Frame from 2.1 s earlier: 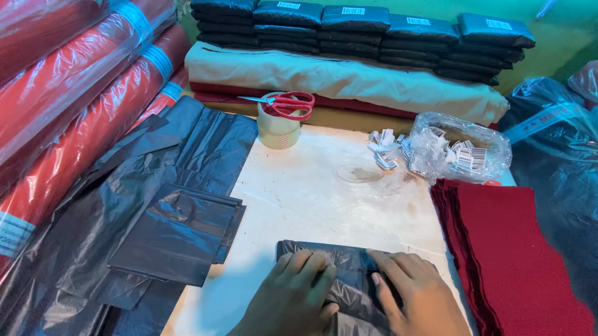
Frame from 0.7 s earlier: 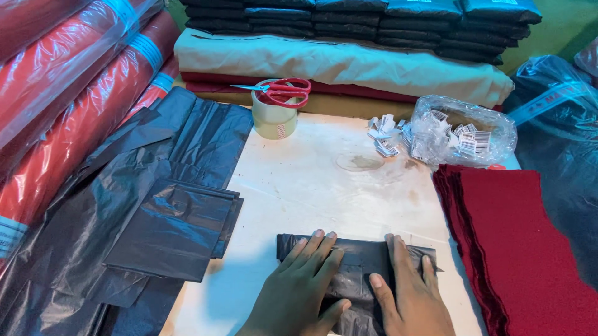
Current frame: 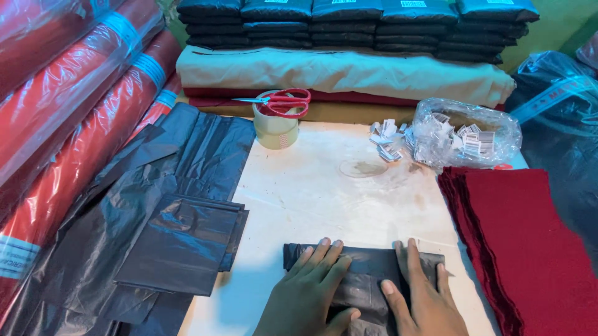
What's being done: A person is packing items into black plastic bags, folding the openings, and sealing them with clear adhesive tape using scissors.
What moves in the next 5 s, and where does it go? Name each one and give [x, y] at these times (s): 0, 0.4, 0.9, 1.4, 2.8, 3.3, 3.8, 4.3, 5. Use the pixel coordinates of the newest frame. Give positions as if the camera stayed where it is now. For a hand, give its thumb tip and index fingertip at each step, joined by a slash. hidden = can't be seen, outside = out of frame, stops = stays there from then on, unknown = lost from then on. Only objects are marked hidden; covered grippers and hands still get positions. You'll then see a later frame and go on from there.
black plastic bag package: [364, 293] [368, 291] [368, 293] [365, 291] [360, 274] stops
red-handled scissors: [276, 102] [276, 102] [276, 102] [276, 102] [265, 90] [333, 207] [356, 207] [380, 195] [385, 181]
clear tape roll: [276, 115] [276, 115] [276, 115] [276, 115] [268, 106] [325, 223] [344, 213] [325, 168] [351, 181]
left hand: [359, 310]/[353, 259] [362, 310]/[355, 257] [353, 309]/[324, 234] [322, 267]/[297, 213] [283, 121]/[255, 84] [335, 246]/[326, 189] [346, 243]/[350, 187] [330, 188]/[310, 161] [357, 213]/[337, 154]
right hand: [387, 280]/[413, 238] [416, 273]/[438, 241] [415, 285]/[428, 248] [424, 285]/[436, 245] [392, 215]/[388, 203] [422, 240]/[413, 230] [371, 230]/[373, 187] [394, 209]/[389, 186] [369, 207]/[357, 212]

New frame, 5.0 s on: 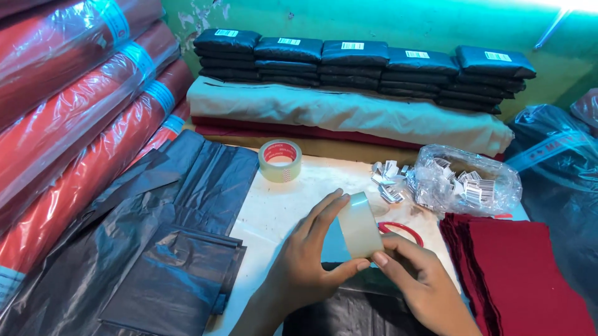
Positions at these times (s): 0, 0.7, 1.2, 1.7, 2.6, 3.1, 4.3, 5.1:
clear tape roll: [358, 226] [365, 235] [362, 238] [361, 239] [367, 240] [367, 239] [361, 239] [345, 240]
left hand: [364, 261]/[346, 199] [364, 275]/[349, 203] [363, 271]/[343, 200] [366, 277]/[345, 213] [355, 269]/[357, 227] [355, 270]/[359, 225] [361, 273]/[352, 218] [356, 273]/[342, 214]
right hand: [375, 253]/[362, 257] [384, 256]/[367, 250] [377, 266]/[370, 239] [384, 252]/[375, 275] [399, 270]/[372, 263] [395, 267]/[373, 262] [388, 263]/[371, 259] [384, 252]/[385, 249]

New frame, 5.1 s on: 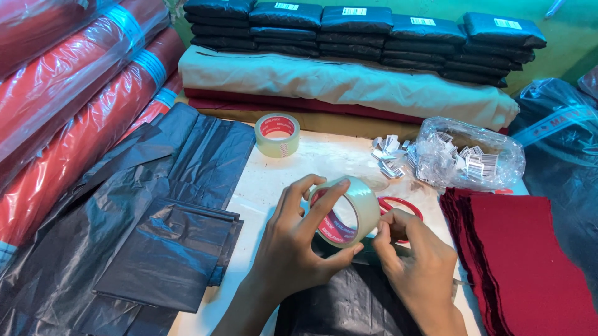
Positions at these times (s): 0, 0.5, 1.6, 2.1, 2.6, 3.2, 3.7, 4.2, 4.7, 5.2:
clear tape roll: [345, 212] [350, 214] [341, 209] [341, 207] [340, 209] [350, 248] [358, 296] [375, 324] [371, 332] [365, 330]
left hand: [356, 245]/[343, 184] [358, 247]/[347, 185] [352, 240]/[340, 177] [351, 241]/[336, 177] [345, 241]/[338, 184] [362, 260]/[347, 192] [387, 304]/[373, 261] outside/[369, 241] outside/[399, 283] outside/[379, 256]
right hand: [385, 226]/[386, 222] [393, 236]/[392, 235] [374, 241]/[372, 243] [371, 233]/[380, 234] [363, 240]/[366, 230] [382, 253]/[382, 240] [388, 255]/[388, 242] [393, 265]/[391, 264] [396, 270]/[391, 276] [398, 239]/[391, 219]

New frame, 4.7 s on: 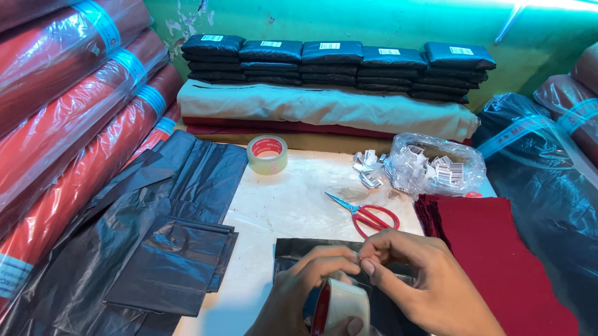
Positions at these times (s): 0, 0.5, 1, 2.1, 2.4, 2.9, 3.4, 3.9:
red-handled scissors: [363, 214] [363, 214] [362, 215] [402, 289] [398, 291] [402, 296] [399, 288] [369, 215]
clear tape roll: [340, 310] [329, 301] [311, 298] [325, 302] [329, 309] [327, 311] [305, 301] [250, 204]
left hand: [362, 316]/[358, 267] [345, 310]/[342, 246] [331, 289]/[334, 238] [349, 306]/[352, 251] [352, 314]/[361, 259] [350, 321]/[360, 262] [325, 303]/[341, 238] [268, 205]/[263, 162]
right hand: [361, 261]/[360, 267] [365, 236]/[360, 221] [373, 227]/[376, 225] [410, 318]/[363, 270] [401, 319]/[362, 273] [403, 314]/[372, 284] [400, 318]/[373, 272] [368, 224]/[374, 213]

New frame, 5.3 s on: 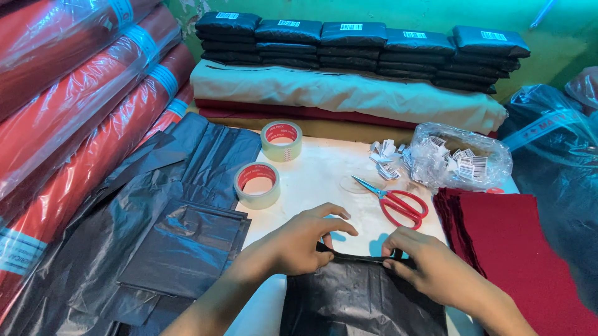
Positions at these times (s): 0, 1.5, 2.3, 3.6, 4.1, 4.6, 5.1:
black plastic bag package: [363, 299] [362, 285] [369, 288] [385, 292] [379, 293] [375, 296] [374, 299]
left hand: [327, 255]/[355, 238] [359, 300]/[365, 265] [354, 296]/[372, 272] [360, 303]/[369, 292] [354, 305]/[357, 293] [359, 317]/[351, 295] [355, 315]/[356, 300]
right hand: [385, 265]/[387, 260] [370, 315]/[372, 284] [380, 258]/[371, 255] [403, 254]/[393, 264] [373, 264]/[374, 275] [367, 275]/[367, 279] [364, 279]/[362, 278]

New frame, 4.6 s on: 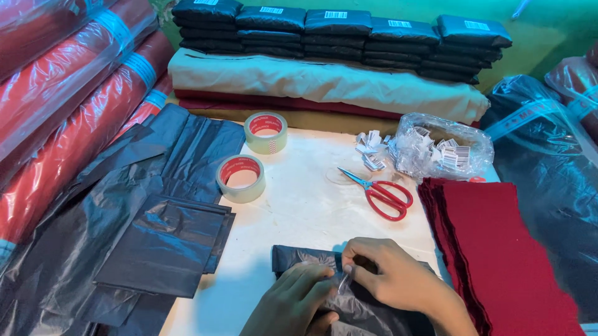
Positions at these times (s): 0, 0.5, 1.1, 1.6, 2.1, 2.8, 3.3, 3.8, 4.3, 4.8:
black plastic bag package: [351, 297] [351, 297] [349, 297] [354, 296] [354, 298] [361, 265] [336, 260] [335, 276] [334, 282] [337, 281]
left hand: [342, 313]/[334, 290] [338, 310]/[340, 295] [339, 299]/[340, 286] [355, 272]/[339, 259] [356, 268]/[341, 255] [353, 250]/[342, 258] [324, 276]/[308, 240] [314, 290]/[314, 272] [340, 280]/[334, 264] [332, 252]/[336, 227]
right hand: [350, 269]/[351, 273] [348, 273]/[346, 272] [360, 284]/[362, 282] [356, 333]/[359, 326] [353, 326]/[360, 313] [372, 311]/[388, 275] [389, 287]/[390, 270] [370, 264]/[369, 246] [374, 262]/[373, 252] [378, 261]/[374, 254]

